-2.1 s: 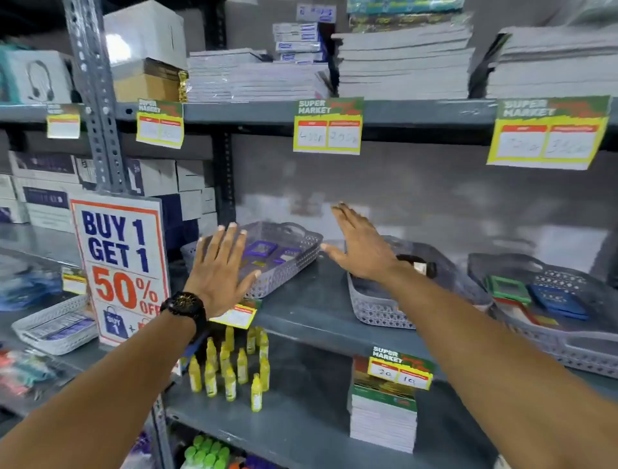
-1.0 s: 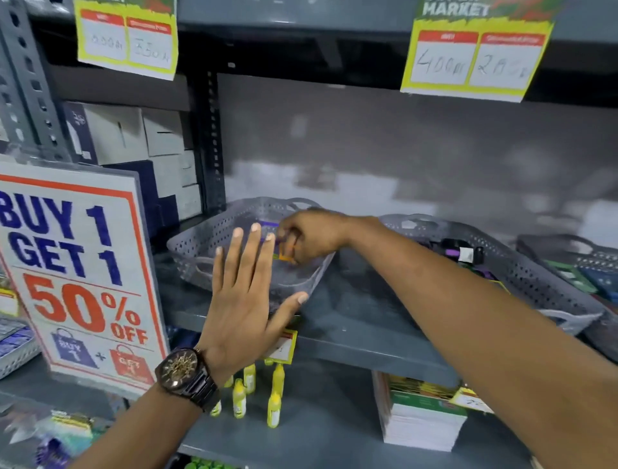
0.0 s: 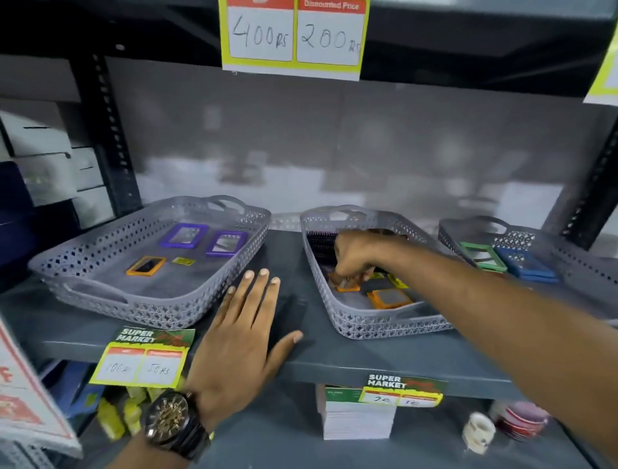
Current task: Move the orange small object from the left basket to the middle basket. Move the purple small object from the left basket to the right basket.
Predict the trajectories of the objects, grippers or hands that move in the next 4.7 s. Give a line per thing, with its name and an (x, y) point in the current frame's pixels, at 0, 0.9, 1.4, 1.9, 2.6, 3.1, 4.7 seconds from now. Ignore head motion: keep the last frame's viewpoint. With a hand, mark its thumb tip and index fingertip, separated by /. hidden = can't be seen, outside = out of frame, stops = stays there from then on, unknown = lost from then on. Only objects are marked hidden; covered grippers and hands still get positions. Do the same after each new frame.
small orange-framed mirror: (146, 266) (146, 266) (145, 265) (165, 234) (334, 248) (342, 279) (347, 279)
small purple-framed mirror: (227, 243) (227, 243) (227, 243) (227, 243) (227, 243) (227, 243) (235, 195)
left hand: (295, 330)/(272, 282) (288, 329)/(266, 287) (284, 334)/(266, 285) (284, 332)/(267, 290) (284, 332)/(270, 298) (281, 331)/(271, 292) (281, 336)/(269, 294)
right hand: (339, 282)/(346, 277) (192, 252)/(175, 230) (163, 262)/(130, 258) (187, 233)/(159, 223) (332, 259)/(343, 230) (333, 288)/(344, 268) (232, 217)/(235, 172)

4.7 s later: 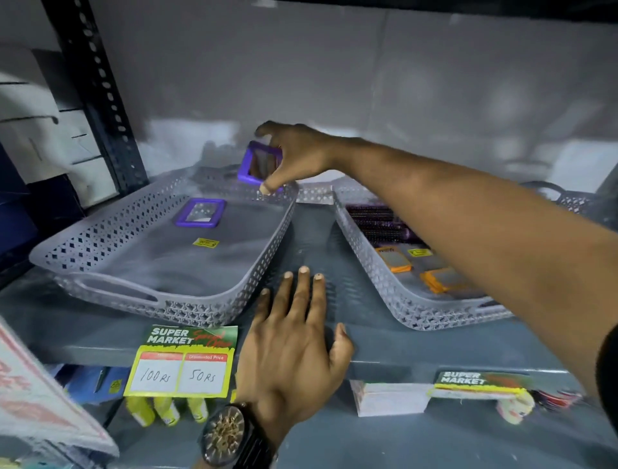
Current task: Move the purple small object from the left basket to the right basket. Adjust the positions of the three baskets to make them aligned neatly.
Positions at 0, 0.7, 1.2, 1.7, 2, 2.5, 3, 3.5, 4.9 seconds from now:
small purple-framed mirror: (261, 164) (615, 202) outside outside outside hidden hidden hidden hidden
small purple-framed mirror: (201, 212) (201, 212) (201, 212) (201, 212) (201, 212) (201, 212) (201, 211) (209, 190) outside
left hand: (336, 330)/(314, 280) (541, 411)/(497, 336) (616, 412)/(566, 332) (580, 395)/(541, 319) (455, 379)/(414, 304) (189, 324)/(137, 259) (153, 287)/(118, 239) (195, 301)/(158, 241) outside/(608, 321)
right hand: (261, 191)/(258, 136) outside/(598, 161) unknown

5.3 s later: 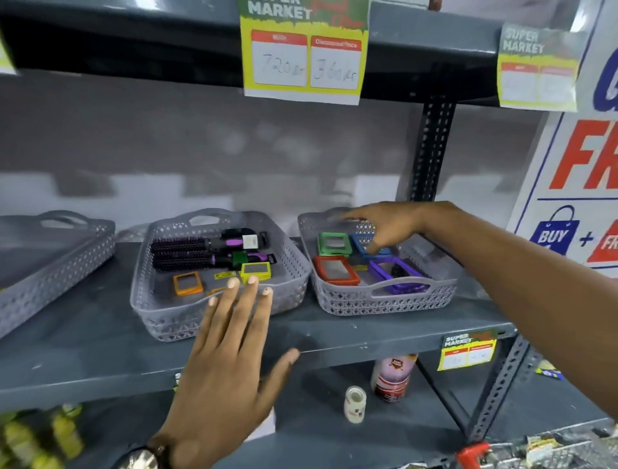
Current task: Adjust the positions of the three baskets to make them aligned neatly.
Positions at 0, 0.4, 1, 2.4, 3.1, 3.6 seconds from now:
gray perforated plastic basket: (41, 266) (41, 266) outside outside stops
gray plastic basket with hairbrushes: (218, 274) (218, 274) (218, 274) (213, 274) (196, 273) (191, 277)
left hand: (293, 353)/(266, 292) (74, 331)/(43, 269) outside (144, 318)/(156, 318) (137, 318)/(148, 294) (325, 299)/(330, 266)
right hand: (369, 254)/(338, 217) (203, 247)/(211, 186) outside (267, 301)/(259, 291) (250, 304)/(250, 282) (410, 291)/(401, 266)

